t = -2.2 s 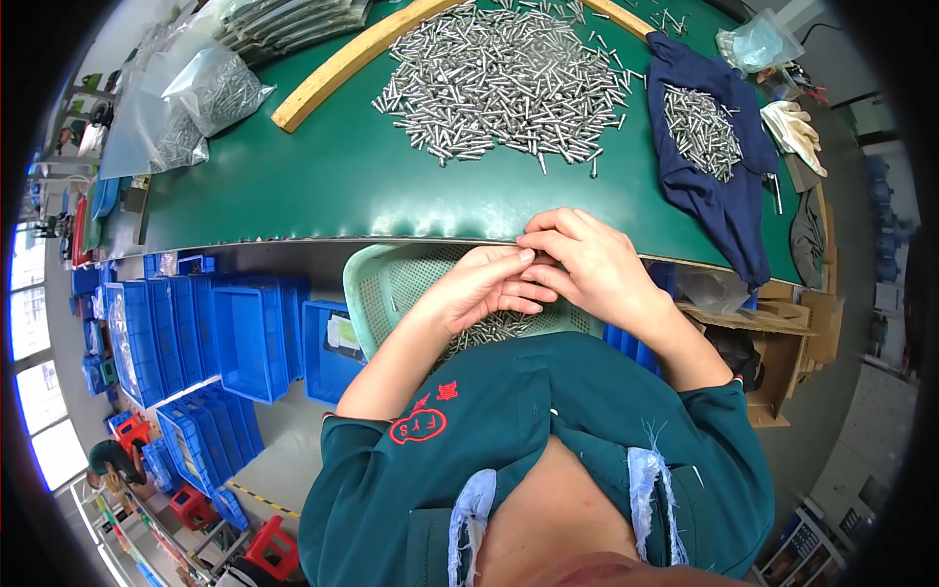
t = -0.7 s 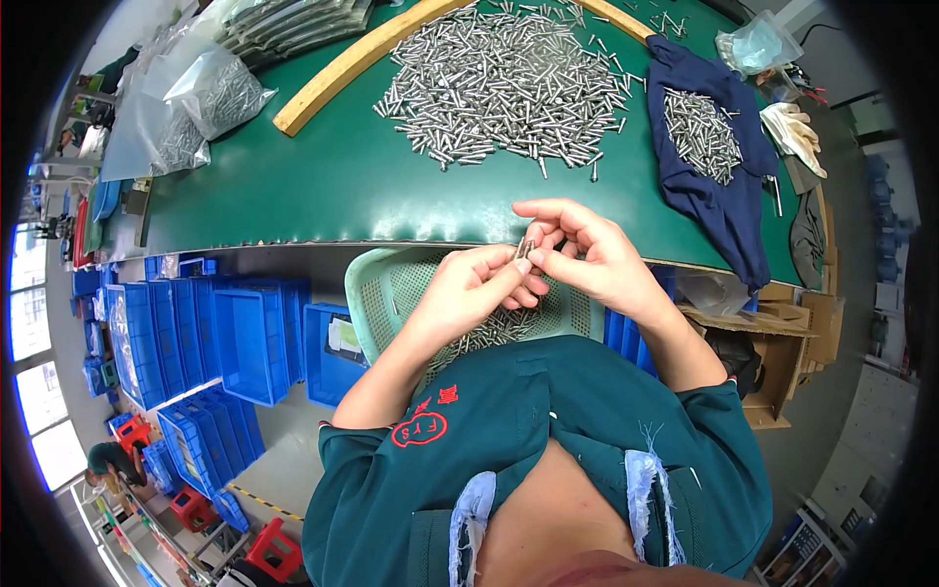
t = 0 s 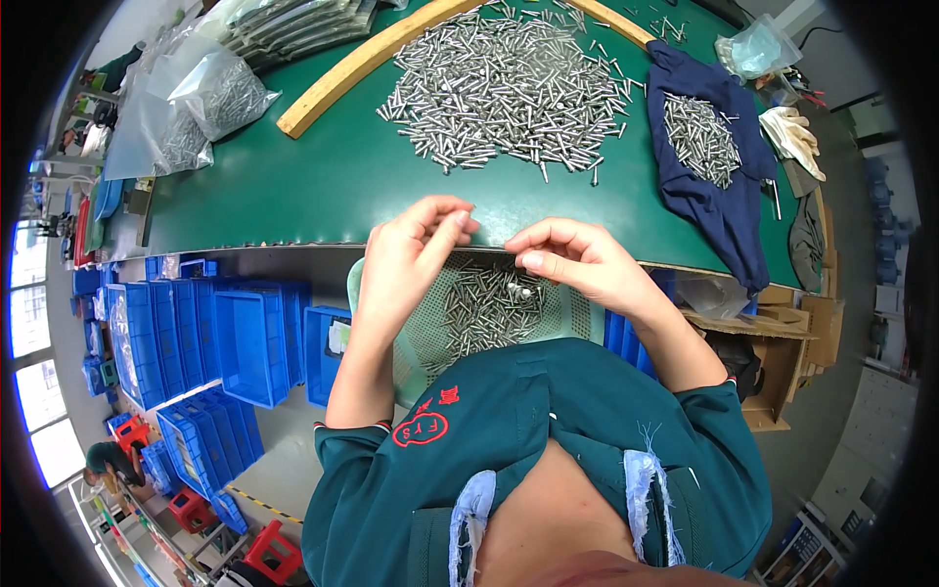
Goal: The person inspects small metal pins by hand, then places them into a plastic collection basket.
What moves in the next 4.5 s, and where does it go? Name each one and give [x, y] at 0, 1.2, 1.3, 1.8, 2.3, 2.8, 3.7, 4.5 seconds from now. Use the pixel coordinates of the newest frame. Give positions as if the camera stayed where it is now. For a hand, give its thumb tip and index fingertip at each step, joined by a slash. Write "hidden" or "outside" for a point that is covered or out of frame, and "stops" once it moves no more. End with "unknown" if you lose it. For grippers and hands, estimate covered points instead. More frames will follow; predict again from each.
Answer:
bunch of small metal pins: hidden [500, 199] [504, 205] [507, 217] [528, 259] [520, 258] [522, 265] hidden
left hand: [465, 220]/[472, 212] [490, 213]/[482, 195] [491, 214]/[480, 201] [490, 230]/[490, 223] [512, 252]/[535, 268] [523, 266]/[534, 271] [528, 276]/[535, 277] [485, 191]/[481, 181]
right hand: [528, 252]/[507, 242] [525, 215]/[531, 200] [526, 223]/[533, 210] [514, 223]/[515, 205] [523, 270]/[520, 252] [537, 260]/[524, 244] [527, 251]/[515, 249] [522, 192]/[507, 176]

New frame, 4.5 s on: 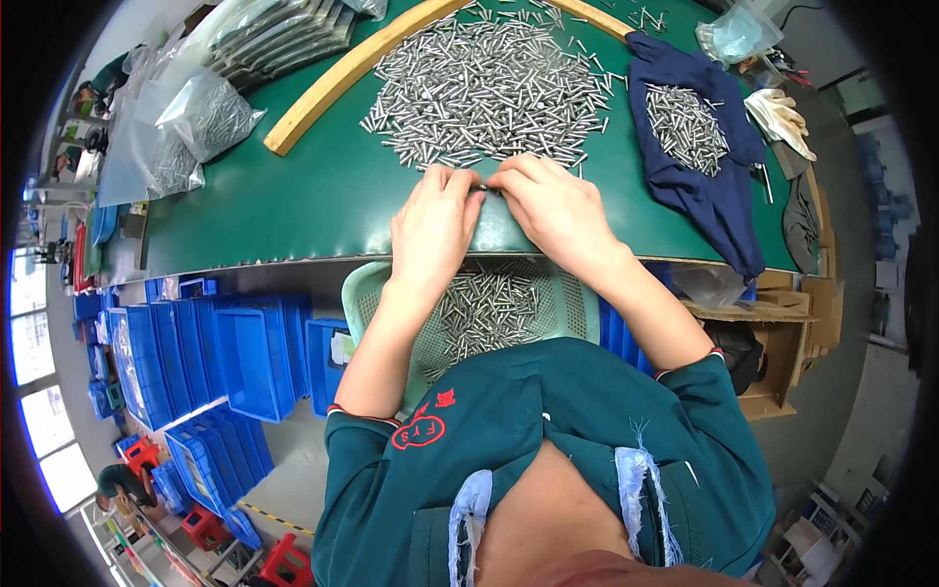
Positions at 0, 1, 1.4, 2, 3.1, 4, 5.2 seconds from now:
bunch of small metal pins: [484, 188] [487, 202] [482, 205] [484, 227] [497, 261] [500, 258] [508, 269]
left hand: [475, 195]/[471, 185] [475, 209]/[476, 196] [465, 209]/[457, 197] [467, 268]/[486, 267] [500, 262]/[507, 255] [506, 265]/[511, 269] [513, 288]/[510, 274]
right hand: [511, 193]/[496, 179] [510, 207]/[508, 194] [494, 219]/[495, 202] [491, 236]/[495, 225] [521, 260]/[503, 248] [521, 255]/[505, 247] [514, 245]/[503, 250]

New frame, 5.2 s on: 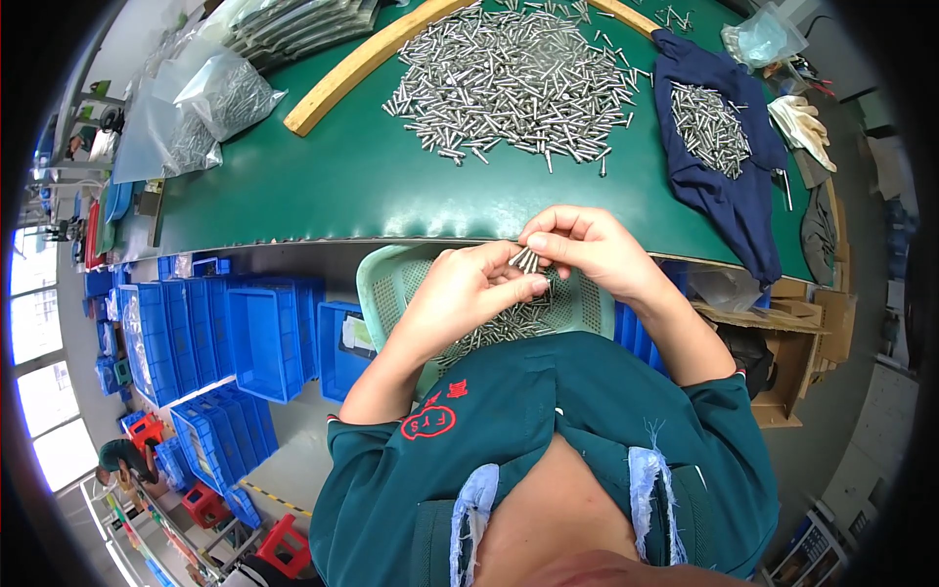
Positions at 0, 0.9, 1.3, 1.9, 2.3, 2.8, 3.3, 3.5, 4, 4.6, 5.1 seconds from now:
left hand: [530, 279]/[527, 265] [461, 171]/[451, 155] [507, 207]/[506, 183] [477, 193]/[471, 179] [455, 175]/[449, 167] [491, 218]/[494, 211] [485, 227]/[511, 208] [484, 227]/[510, 209] [491, 228]/[519, 209] [490, 232]/[517, 211] [497, 231]/[524, 210]
right hand: [533, 236]/[521, 240] [536, 204]/[533, 190] [535, 206]/[538, 192] [496, 218]/[499, 194] [502, 207]/[510, 185] [506, 225]/[511, 196] [504, 226]/[506, 201] [505, 224]/[508, 198] [509, 226]/[511, 199] stops

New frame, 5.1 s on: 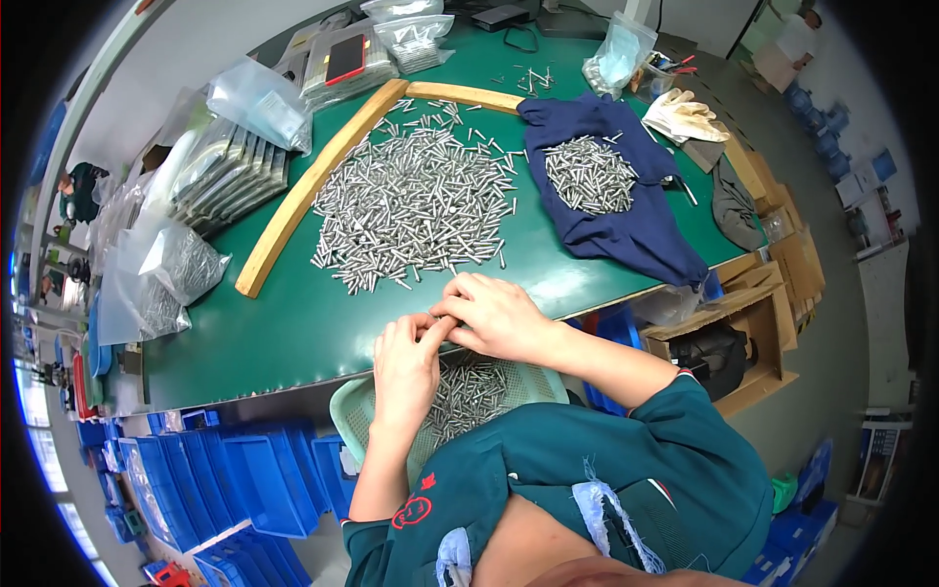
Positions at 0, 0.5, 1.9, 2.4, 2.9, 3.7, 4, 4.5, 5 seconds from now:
bunch of small metal pins: [439, 318] [440, 318] [453, 312] [461, 302] [454, 304] [459, 301] [459, 306] [461, 305] [465, 301]
left hand: [434, 342]/[450, 317] [434, 344]/[450, 319] [385, 326]/[384, 306] [416, 291]/[401, 275] [435, 318]/[431, 297] [446, 317]/[442, 302] [444, 322]/[441, 303] [442, 325]/[442, 314] [409, 296]/[407, 285]
right hand: [448, 334]/[440, 312] [449, 332]/[442, 310] [454, 322]/[451, 304] [459, 316]/[457, 291] [453, 319]/[453, 289] [473, 317]/[463, 286] [463, 319]/[456, 291] [460, 317]/[460, 294] [460, 314]/[463, 296]

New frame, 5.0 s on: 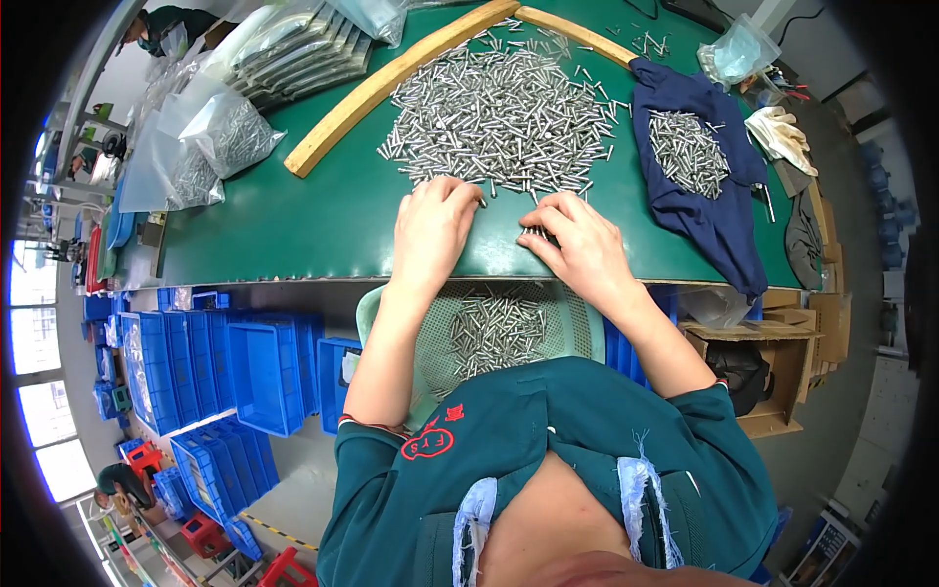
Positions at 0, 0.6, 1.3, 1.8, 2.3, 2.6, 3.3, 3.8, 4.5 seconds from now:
bunch of small metal pins: [534, 232] [530, 280] [520, 282] [519, 279] [520, 279] [522, 279] [517, 272] stops
left hand: [475, 211]/[477, 199] [513, 279]/[540, 289] [527, 288]/[534, 286] [527, 285]/[536, 292] [529, 284]/[539, 289] [530, 285]/[541, 288] [524, 278]/[532, 283] [521, 274]/[528, 276] [525, 278]/[533, 283]
right hand: [525, 244]/[534, 226] [531, 286]/[530, 270] [538, 287]/[523, 269] [536, 270]/[517, 256] [536, 262]/[516, 241] [534, 262]/[511, 239] [537, 251]/[513, 229] stops

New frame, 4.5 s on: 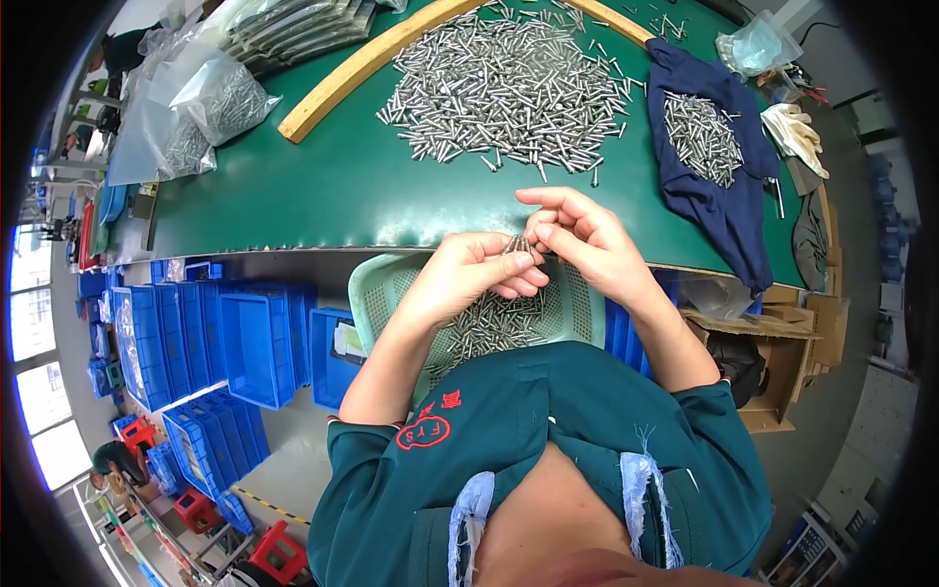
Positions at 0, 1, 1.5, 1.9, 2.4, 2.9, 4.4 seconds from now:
left hand: [527, 254]/[535, 259] [530, 252]/[537, 260] [528, 250]/[533, 257] [528, 249]/[533, 256] [528, 250]/[532, 261] [528, 249]/[537, 260] [490, 173]/[492, 156]
right hand: [541, 228]/[517, 197] [542, 225]/[517, 196] [539, 238]/[519, 197] [536, 238]/[520, 195] [535, 240]/[517, 199] [538, 230]/[517, 198] [520, 202]/[519, 175]

